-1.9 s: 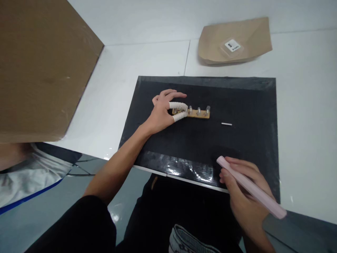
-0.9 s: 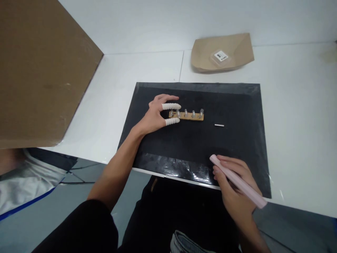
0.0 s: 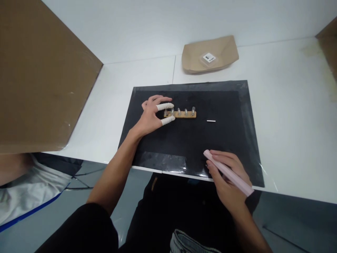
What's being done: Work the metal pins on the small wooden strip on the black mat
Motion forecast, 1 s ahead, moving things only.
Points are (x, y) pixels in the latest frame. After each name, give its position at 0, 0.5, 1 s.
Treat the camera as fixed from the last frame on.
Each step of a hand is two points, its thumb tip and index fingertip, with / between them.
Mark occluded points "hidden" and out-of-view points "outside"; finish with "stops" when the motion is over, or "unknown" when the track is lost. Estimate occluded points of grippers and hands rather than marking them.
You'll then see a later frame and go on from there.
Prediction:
left hand: (173, 118)/(174, 108) (176, 124)/(176, 105) (181, 117)/(179, 114)

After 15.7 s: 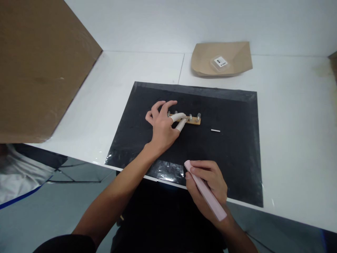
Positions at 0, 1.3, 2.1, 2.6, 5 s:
pink-handled brush: (204, 190) (202, 187) (202, 185) (196, 186) (241, 235)
metal pin with clear tip: hidden (185, 130) (182, 131) (182, 133) (180, 175)
left hand: (182, 118)/(184, 117) (176, 133)/(182, 132) (178, 131)/(176, 134) (176, 132)/(176, 132) (177, 170)/(181, 177)
right hand: (189, 173)/(190, 171) (189, 172)/(188, 169) (189, 171)/(188, 167) (186, 173)/(184, 169) (186, 209)/(181, 198)

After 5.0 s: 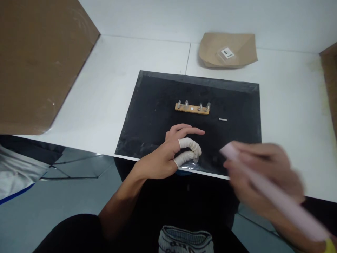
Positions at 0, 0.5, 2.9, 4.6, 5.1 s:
pink-handled brush: (271, 191) (212, 189) hidden (278, 219) (234, 212)
metal pin with clear tip: (196, 158) (188, 142) (199, 162) (200, 170) (199, 168)
left hand: (193, 154)/(197, 160) (182, 139)/(187, 140) (199, 158)/(203, 158) (196, 164)/(200, 164) (197, 163)/(201, 165)
right hand: (215, 181)/(209, 173) (197, 174)/(192, 172) unknown

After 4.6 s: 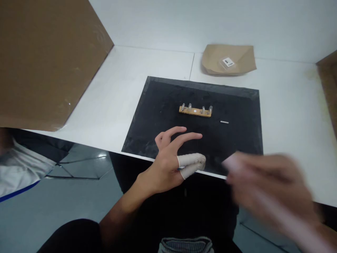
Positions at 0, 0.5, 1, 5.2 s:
pink-handled brush: (274, 207) (233, 198) (283, 149) hidden
metal pin with clear tip: (202, 167) (201, 164) (194, 163) (198, 134)
left hand: (199, 161)/(203, 161) (200, 160)/(203, 161) (201, 166)/(201, 166) (196, 132)/(199, 131)
right hand: (211, 191)/(210, 189) (227, 225)/(225, 190) (258, 137)/(272, 133) unknown

